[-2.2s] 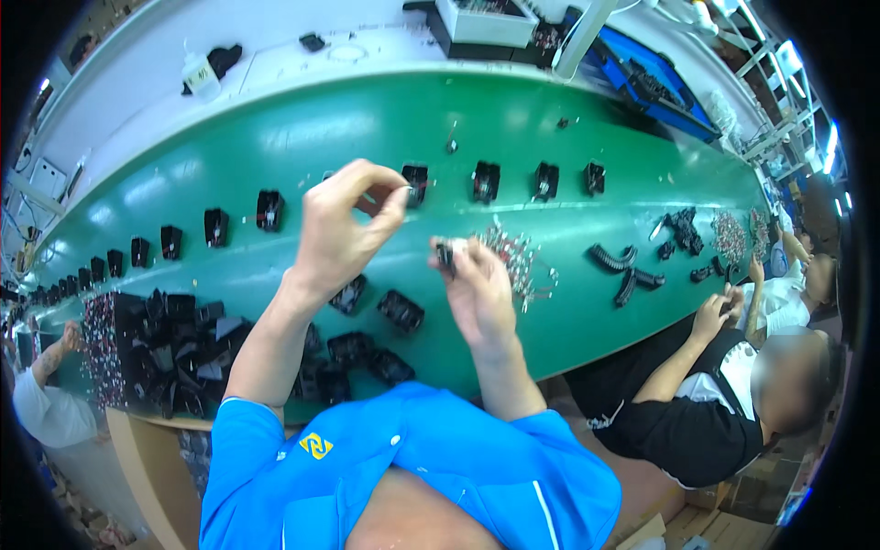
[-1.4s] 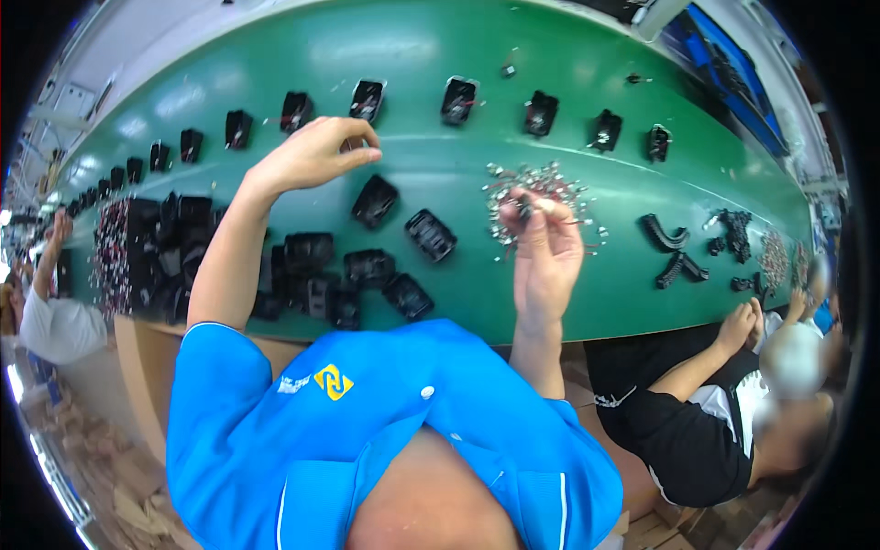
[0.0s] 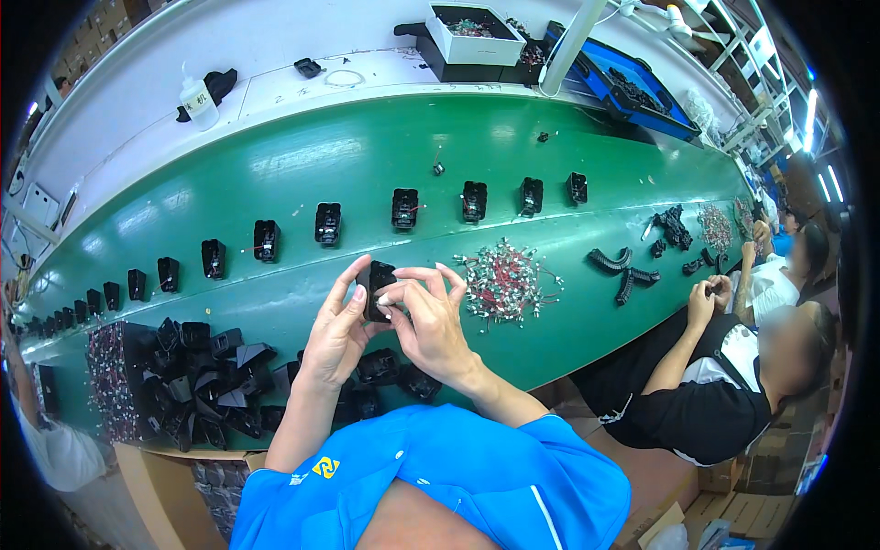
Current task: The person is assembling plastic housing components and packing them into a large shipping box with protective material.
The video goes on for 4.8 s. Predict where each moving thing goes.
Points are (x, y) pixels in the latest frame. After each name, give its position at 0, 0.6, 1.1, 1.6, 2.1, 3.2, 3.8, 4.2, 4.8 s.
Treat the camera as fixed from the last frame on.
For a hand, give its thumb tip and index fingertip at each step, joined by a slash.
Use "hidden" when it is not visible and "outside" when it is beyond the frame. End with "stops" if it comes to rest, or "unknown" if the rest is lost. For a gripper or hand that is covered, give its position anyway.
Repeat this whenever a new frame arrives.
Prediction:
black plastic housing: (378, 290) (428, 283) (504, 190) (602, 185) (586, 188) stops
black plastic housing: (426, 327) (426, 327) (426, 327) (429, 331) (409, 291) (298, 272) (333, 264) (343, 260) (390, 258)
small black wired component: (437, 169) (437, 169) (437, 169) (437, 169) (437, 169) (352, 327) (354, 270) (356, 268) hidden
left hand: (365, 290)/(366, 258) (420, 320)/(410, 268) (435, 300)/(431, 266) (427, 332)/(437, 315) (408, 289)/(416, 277) (296, 275)/(307, 245) (311, 268)/(315, 228) (320, 271)/(325, 233) (384, 293)/(368, 248)
right hand: (389, 312)/(385, 305) (418, 300)/(419, 286) (487, 216)/(503, 206) (606, 203)/(605, 193) (492, 146)/(503, 145) (358, 333)/(354, 332) (355, 285)/(350, 277) (353, 288)/(352, 281) (380, 279)/(385, 274)

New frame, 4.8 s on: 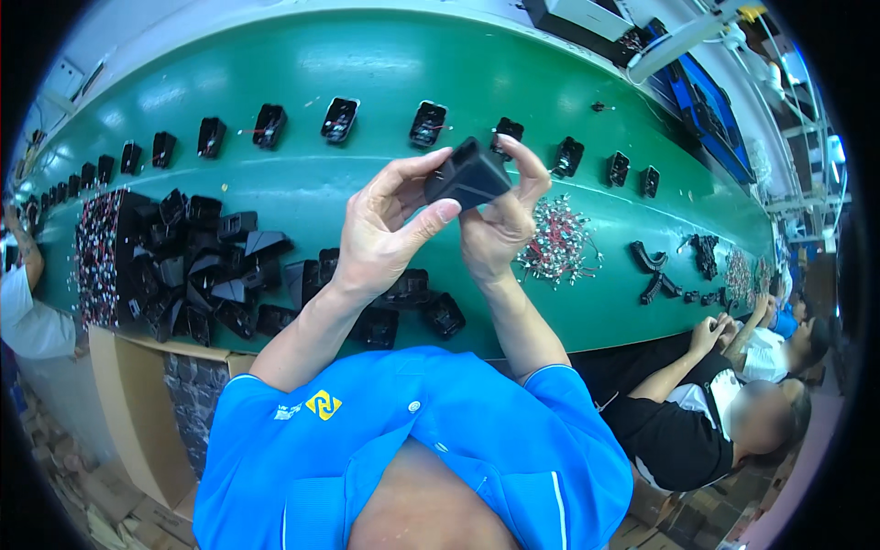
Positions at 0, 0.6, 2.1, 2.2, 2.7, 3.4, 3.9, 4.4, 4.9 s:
black plastic housing: (469, 175) (680, 163) (659, 189) stops
black plastic housing: (406, 289) (406, 289) (386, 217) (394, 217) (396, 194) (409, 199) (427, 193) (471, 210) (491, 195)
small black wired component: (598, 106) (598, 106) (572, 98) (580, 104) (548, 123) (415, 212) (423, 215) hidden hidden
left hand: (448, 211)/(442, 156) (404, 265)/(414, 226) (378, 216)/(384, 198) (384, 213)/(394, 198) (379, 191)/(392, 159) (382, 187)/(399, 152) (406, 206)/(415, 167) (455, 243)/(443, 177) (476, 224)/(464, 174)
right hand: (442, 194)/(452, 190) (669, 174)/(678, 161) (569, 96)/(569, 91) (573, 94)/(572, 87) (566, 81)/(566, 74) (431, 223)/(430, 211) (439, 220)/(431, 209) (454, 225)/(455, 213) (468, 230)/(493, 202)

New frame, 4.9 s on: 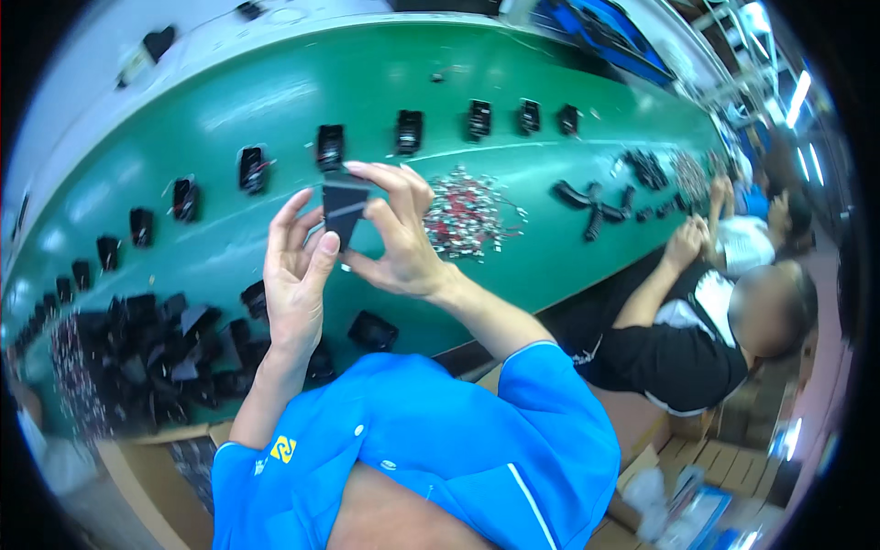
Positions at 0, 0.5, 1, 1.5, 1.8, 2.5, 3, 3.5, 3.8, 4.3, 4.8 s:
black plastic housing: (344, 206) (609, 118) (600, 126) (588, 123) stops
black plastic housing: (373, 331) (377, 330) (349, 306) (342, 269) (298, 224) (270, 242) (292, 228) (300, 222) (307, 224) (358, 208) (378, 173)
small black wired component: (437, 77) (437, 77) (437, 77) (420, 72) (410, 69) (270, 263) (277, 248) (289, 242) (297, 241) hidden hidden
left hand: (338, 241)/(316, 195) (380, 322)/(393, 300) (348, 294)/(353, 279) (337, 266)/(341, 233) (287, 240)/(287, 212) (240, 248)/(245, 207) (255, 248)/(260, 210) (261, 243)/(273, 213) (273, 241)/(278, 217) (336, 263)/(282, 191) (400, 210)/(356, 150)
right hand: (343, 246)/(351, 211) (611, 126)/(610, 117) (604, 121)/(603, 112) (415, 77)/(435, 75) (400, 61)/(405, 62) (284, 269)/(273, 264) (289, 251)/(283, 247) (301, 253)/(294, 240) (307, 251)/(304, 240) (337, 239)/(331, 220) (397, 199)/(407, 182)

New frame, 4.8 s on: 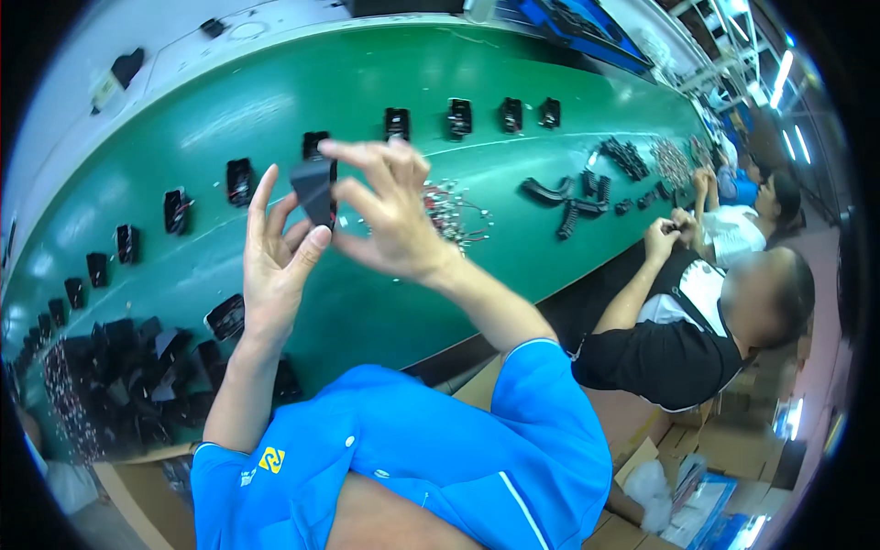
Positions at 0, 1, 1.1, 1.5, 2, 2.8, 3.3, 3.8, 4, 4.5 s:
black plastic housing: (316, 191) (599, 127) (603, 126) (585, 133) (522, 161) stops
bunch of clear plastic bags: hidden hidden hidden hidden hidden (209, 443) (241, 452) (232, 451) (234, 447) (224, 444)
left hand: (326, 234)/(283, 174) (298, 329)/(259, 298) (294, 314)/(254, 282) (175, 440)/(147, 451) (227, 417)/(220, 409) (197, 437)/(196, 432) (222, 418)/(225, 420) (205, 425)/(206, 426) (212, 425)/(213, 426) (199, 436)/(197, 432)
right hand: (331, 219)/(337, 202) (594, 115)/(593, 106) (603, 120)/(601, 107) (532, 30)/(533, 13) (231, 477)/(218, 482) (244, 486)/(240, 483) stops

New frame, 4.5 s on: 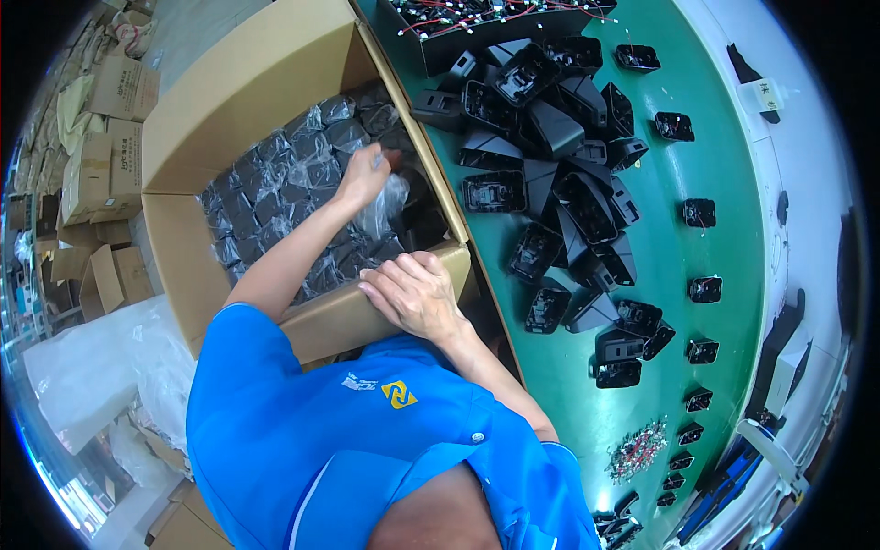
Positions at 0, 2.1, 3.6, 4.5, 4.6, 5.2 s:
bunch of clear plastic bags: (384, 201) (378, 156) (371, 129) (420, 282) (444, 271) (430, 284)
left hand: (389, 163)/(392, 157) (390, 126)/(389, 121) (378, 91)/(375, 96) (425, 285)/(434, 273) (395, 220)/(426, 210) (384, 222)/(389, 212)
right hand: (368, 282)/(367, 275) (368, 283)/(365, 271) (370, 278)/(368, 270) (391, 278)/(434, 210) (416, 280)/(446, 218) (420, 278)/(413, 244)

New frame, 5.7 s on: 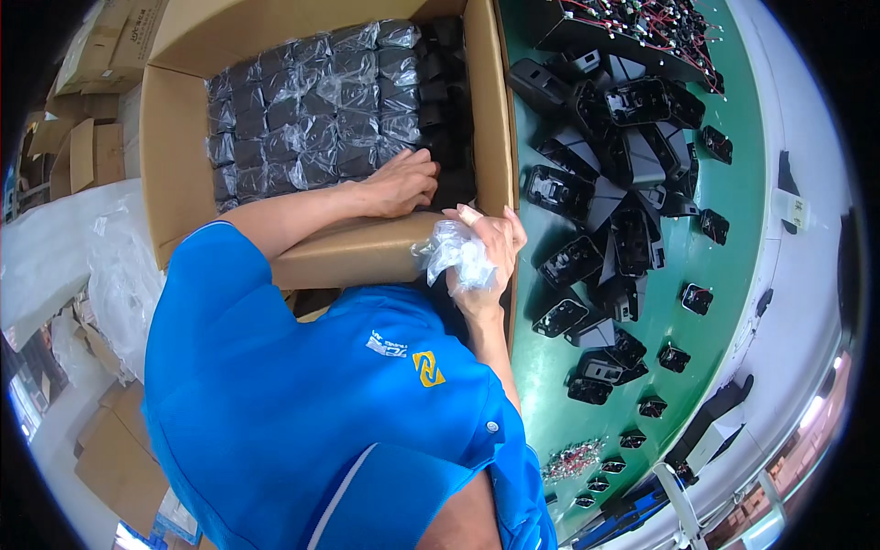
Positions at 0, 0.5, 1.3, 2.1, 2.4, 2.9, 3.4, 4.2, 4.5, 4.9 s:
bunch of clear plastic bags: hidden (446, 165) (382, 192) (397, 161) (402, 165) (380, 123) (391, 136) (382, 104) (393, 94) (392, 66)
left hand: (425, 202)/(425, 195) (464, 133)/(462, 136) (429, 167)/(427, 163) (415, 138)/(406, 134) (423, 128)/(410, 128) (410, 101)/(404, 94) (422, 108)/(407, 108) (405, 79)/(402, 73) (418, 68)/(408, 67) (402, 38)/(392, 43)

